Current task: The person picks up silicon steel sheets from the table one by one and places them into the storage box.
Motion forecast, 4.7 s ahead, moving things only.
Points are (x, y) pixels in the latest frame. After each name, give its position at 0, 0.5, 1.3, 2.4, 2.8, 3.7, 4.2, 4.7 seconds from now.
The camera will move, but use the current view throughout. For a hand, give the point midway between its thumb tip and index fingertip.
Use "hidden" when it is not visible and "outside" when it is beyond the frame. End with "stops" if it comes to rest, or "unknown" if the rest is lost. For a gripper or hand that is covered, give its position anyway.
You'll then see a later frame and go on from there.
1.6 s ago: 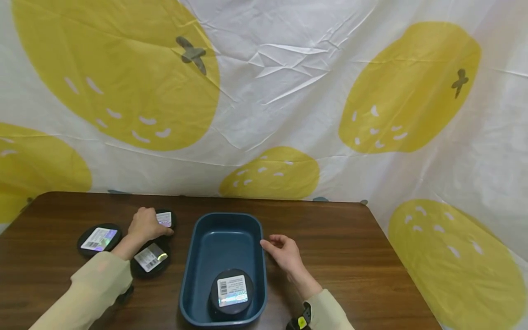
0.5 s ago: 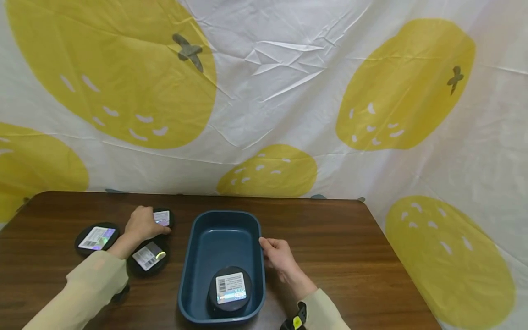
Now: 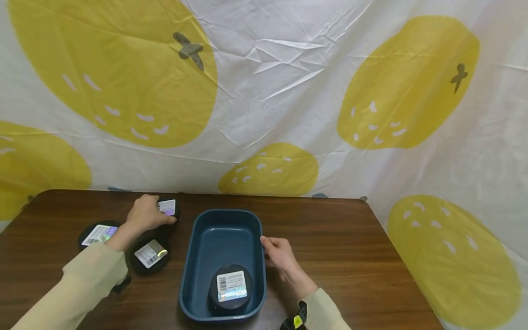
black disc with white label: (166, 210) (167, 197) (190, 188) (222, 190) (229, 203) (238, 218) (239, 226) (240, 228)
left hand: (171, 208) (173, 200) (195, 192) (223, 195) (231, 203) (237, 217) (237, 225) (238, 227)

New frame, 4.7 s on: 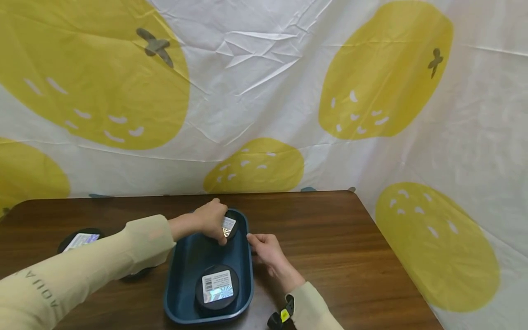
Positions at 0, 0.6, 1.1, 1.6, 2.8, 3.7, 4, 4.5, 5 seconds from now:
black disc with white label: (225, 226) (224, 227) (222, 235) (221, 237) (218, 240) stops
left hand: (223, 226) (222, 227) (219, 234) (219, 236) (218, 233) (195, 218) (184, 221) (169, 229) (156, 234)

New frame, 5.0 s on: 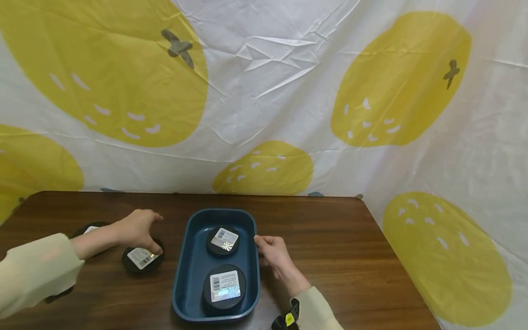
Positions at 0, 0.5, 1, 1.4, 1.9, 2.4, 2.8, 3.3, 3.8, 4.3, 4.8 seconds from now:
black disc with white label: (144, 257) (144, 257) (145, 254) (146, 254) (148, 254) (154, 221) (157, 211) (169, 208) (189, 206) (204, 210) (213, 214)
left hand: (166, 231) (159, 239) (153, 249) (152, 252) (154, 250) (161, 217) (163, 206) (177, 204) (194, 205) (207, 208) (216, 211)

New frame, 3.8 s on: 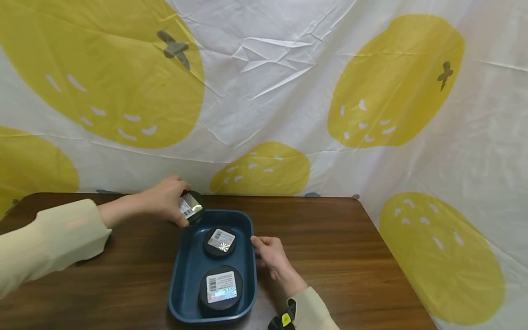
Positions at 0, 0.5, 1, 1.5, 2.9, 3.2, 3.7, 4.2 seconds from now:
black disc with white label: (186, 207) (200, 211) (210, 215) (217, 219) (222, 234) (223, 237) stops
left hand: (191, 206) (204, 209) (213, 212) (218, 218) (223, 231) (224, 234) stops

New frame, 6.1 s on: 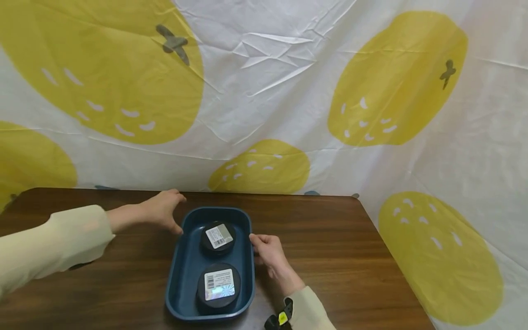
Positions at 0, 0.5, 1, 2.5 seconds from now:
left hand: (187, 214) (168, 217) (153, 221) (113, 230)

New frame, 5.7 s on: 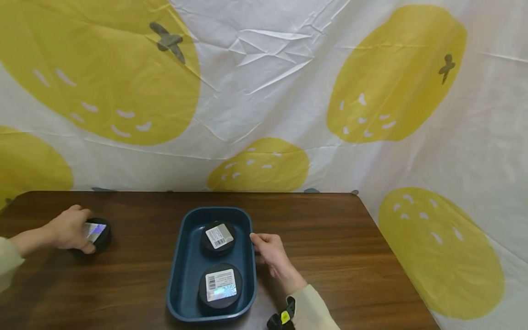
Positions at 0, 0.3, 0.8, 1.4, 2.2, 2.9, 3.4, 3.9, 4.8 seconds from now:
black disc with holographic label: (91, 235) (90, 233) (89, 228) (94, 220) (119, 214) (128, 209) (134, 208) (148, 205) (180, 207)
left hand: (100, 228) (100, 227) (100, 223) (107, 214) (129, 209) (138, 206) (142, 206) (157, 204) (186, 206)

